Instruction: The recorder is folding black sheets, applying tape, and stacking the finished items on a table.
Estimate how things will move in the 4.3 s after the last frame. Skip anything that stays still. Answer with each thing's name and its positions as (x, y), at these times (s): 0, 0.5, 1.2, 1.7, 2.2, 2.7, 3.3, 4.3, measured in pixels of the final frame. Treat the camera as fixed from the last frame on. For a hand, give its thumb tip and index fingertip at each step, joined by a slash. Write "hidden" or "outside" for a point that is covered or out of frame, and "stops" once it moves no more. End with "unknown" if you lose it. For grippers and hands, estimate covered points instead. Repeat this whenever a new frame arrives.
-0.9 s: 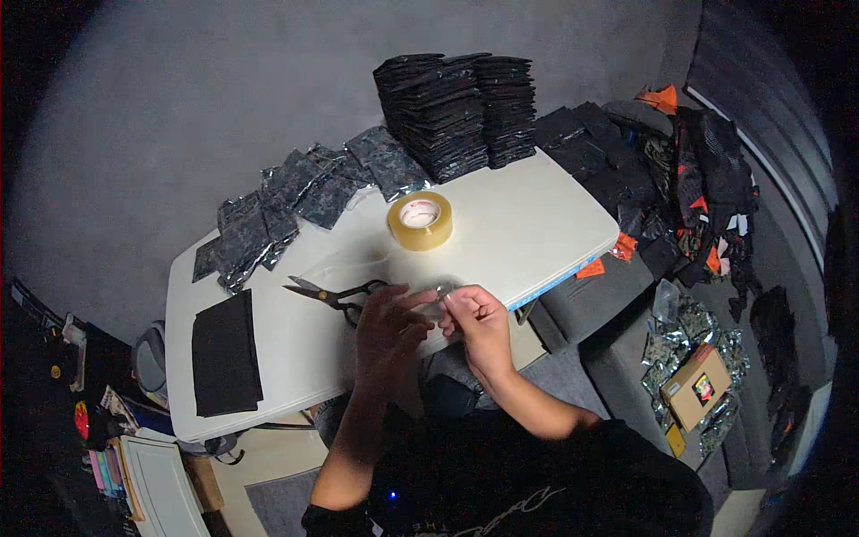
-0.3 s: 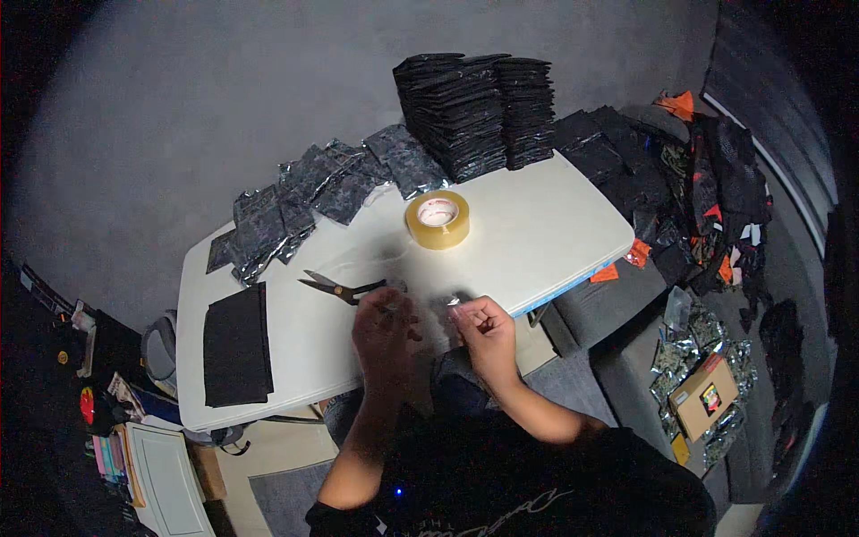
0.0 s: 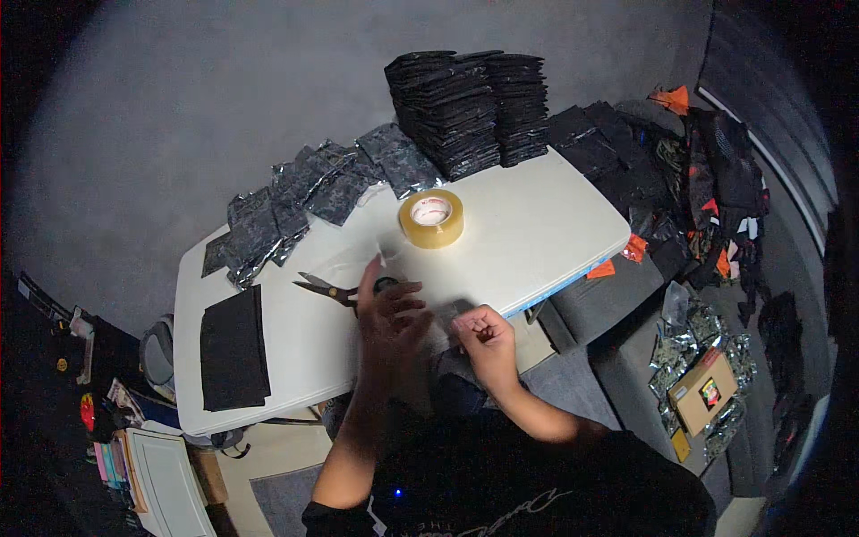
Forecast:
small piece of clear tape: (383, 256) (437, 289) (443, 299) (447, 301) (444, 311) (439, 322) (427, 349) (440, 349)
left hand: (411, 294)/(388, 263) (452, 337)/(439, 295) (449, 339)/(440, 301) (450, 342)/(445, 305) (425, 328)/(414, 290) (433, 350)/(429, 318) (406, 342)/(404, 335) (430, 354)/(430, 346)
right hand: (456, 321)/(459, 322) (461, 343)/(461, 340) (462, 342)/(486, 348) (462, 340)/(486, 348) (462, 342)/(486, 353) (449, 320)/(443, 316) (441, 350)/(440, 351) (448, 353)/(443, 354)

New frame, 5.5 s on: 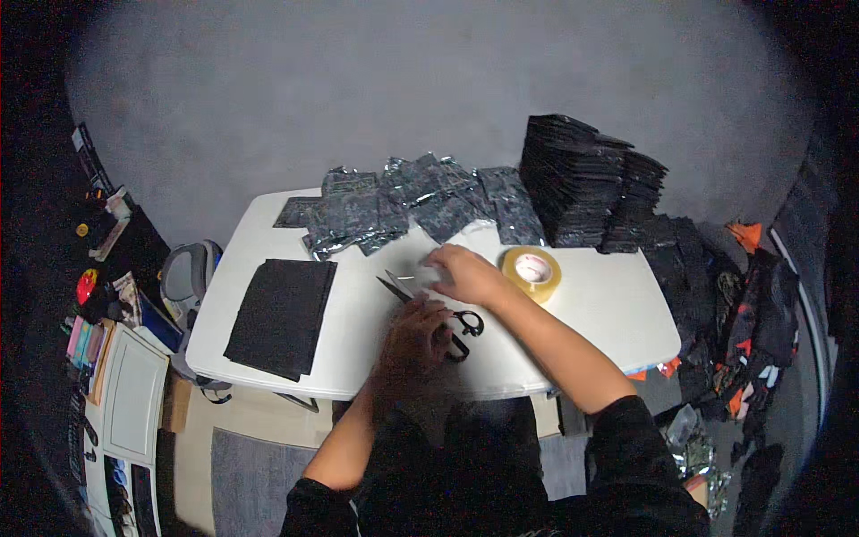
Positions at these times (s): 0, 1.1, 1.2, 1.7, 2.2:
left hand: (445, 331)/(445, 317) (417, 309)/(410, 296) (409, 290)/(399, 280) (410, 283)/(407, 278) (392, 286)/(394, 281)

